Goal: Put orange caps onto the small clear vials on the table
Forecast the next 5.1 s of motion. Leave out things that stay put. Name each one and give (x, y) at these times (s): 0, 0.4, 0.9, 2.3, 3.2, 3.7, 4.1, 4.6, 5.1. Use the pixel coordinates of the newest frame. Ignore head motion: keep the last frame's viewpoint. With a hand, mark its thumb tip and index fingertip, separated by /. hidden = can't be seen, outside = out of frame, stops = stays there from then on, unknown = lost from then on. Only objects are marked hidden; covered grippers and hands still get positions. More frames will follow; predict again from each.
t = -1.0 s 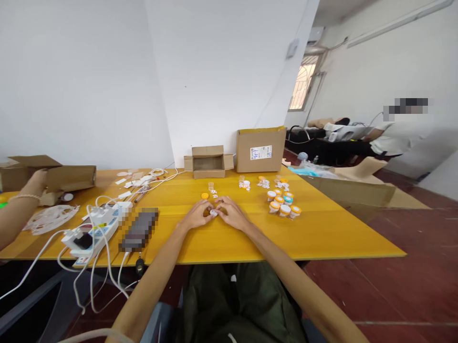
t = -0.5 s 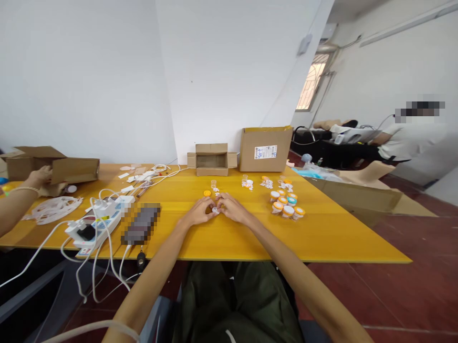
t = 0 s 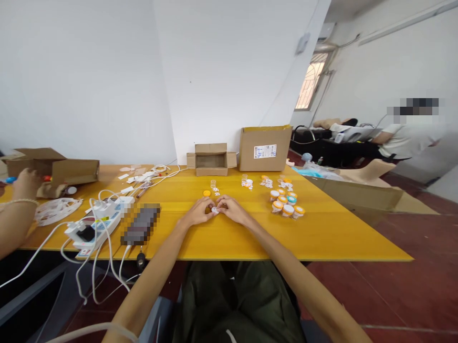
right hand: (214, 211)/(215, 212) (213, 211)/(215, 212) (213, 210)/(215, 212) (215, 209)/(216, 211) (223, 204)/(219, 204) (227, 202)/(222, 201) (217, 206)/(213, 208) stops

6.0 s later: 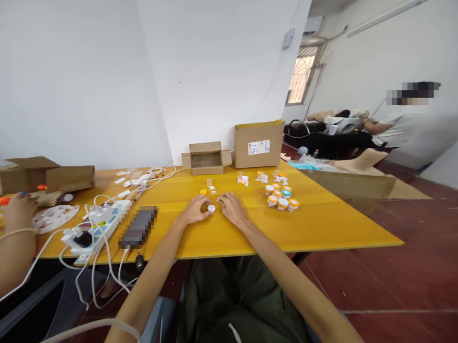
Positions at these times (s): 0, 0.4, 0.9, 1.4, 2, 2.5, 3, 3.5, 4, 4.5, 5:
orange cap: (203, 191) (203, 191) (201, 198) (204, 198) (204, 196) (202, 202) hidden hidden hidden hidden hidden
left hand: (211, 212)/(211, 206) (201, 201)/(204, 194) (201, 201)/(202, 203) (208, 196)/(206, 200) (205, 191)/(203, 200) (205, 201)/(204, 203) (212, 208)/(213, 207) (213, 209)/(212, 206) (213, 211)/(212, 207) stops
right hand: (221, 203)/(215, 204) (221, 203)/(213, 201) (210, 213)/(208, 210) (212, 212)/(210, 207) (213, 207)/(212, 204) (215, 208)/(211, 210) (214, 207)/(210, 210) (213, 207)/(208, 209) (215, 208)/(207, 209) (215, 205)/(210, 208) (219, 206)/(213, 207)

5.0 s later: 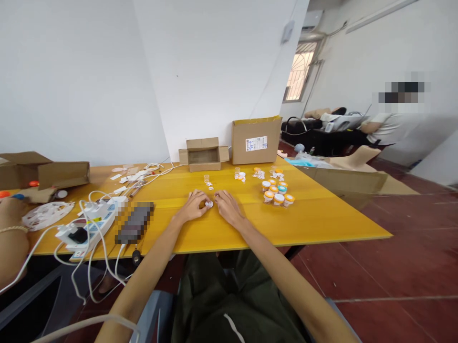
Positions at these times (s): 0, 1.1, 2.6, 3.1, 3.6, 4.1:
left hand: (210, 206)/(211, 205) (210, 203)/(210, 202) (205, 198)/(207, 200) (204, 201)/(207, 203) stops

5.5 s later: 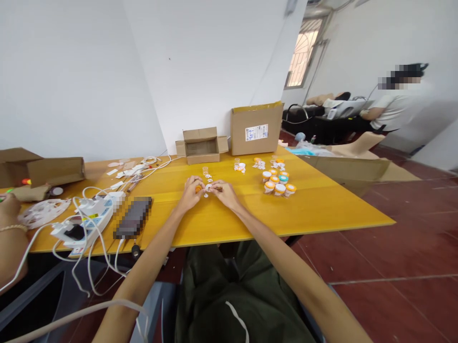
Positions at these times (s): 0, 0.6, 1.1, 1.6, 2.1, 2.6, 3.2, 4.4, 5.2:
small clear vial with white top: (208, 188) (210, 187) (211, 184) (213, 185) (211, 190) (209, 192) (209, 198) stops
left hand: (205, 190)/(206, 190) (203, 196)/(203, 196) (207, 195)/(209, 194) (208, 198)/(210, 200) (206, 195)/(208, 195) (202, 196)/(208, 192) (207, 196)/(209, 197) (209, 198)/(209, 201) (203, 196)/(206, 198)
right hand: (208, 190)/(205, 192) (210, 191)/(208, 195) (210, 188)/(205, 190) (212, 189)/(211, 190) (210, 193)/(209, 194) (208, 196)/(208, 197) (208, 201)/(207, 199) (206, 203)/(208, 201) (210, 192)/(207, 194)

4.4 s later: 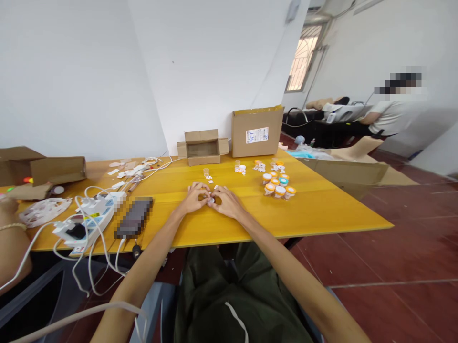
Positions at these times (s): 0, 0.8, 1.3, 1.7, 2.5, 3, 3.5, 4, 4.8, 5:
right hand: (207, 204)/(208, 202) (211, 193)/(208, 195) (209, 193)/(207, 195) (212, 193)/(210, 196) (210, 198)/(210, 202) (212, 199)/(208, 203) (213, 199)/(209, 202) (213, 200)/(209, 203) (207, 205)/(207, 198) (207, 205)/(208, 201)

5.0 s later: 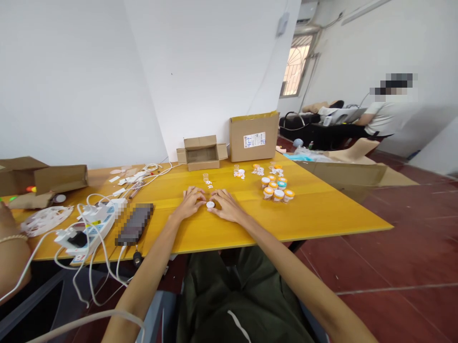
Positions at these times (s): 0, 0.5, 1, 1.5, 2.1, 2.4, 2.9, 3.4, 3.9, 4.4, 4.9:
left hand: (204, 202)/(206, 204) (204, 202)/(205, 205) (206, 201)/(206, 204) (208, 203)/(208, 206) (209, 205)/(209, 207) (208, 206)/(209, 207) (209, 204)/(210, 206) (208, 203)/(209, 201) (212, 208)/(211, 204) stops
right hand: (207, 211)/(208, 206) (208, 209)/(209, 206) (208, 209)/(208, 205) (208, 209)/(207, 206) (208, 209)/(208, 206) (207, 210)/(207, 206) (207, 210)/(208, 206) (216, 199)/(212, 201) stops

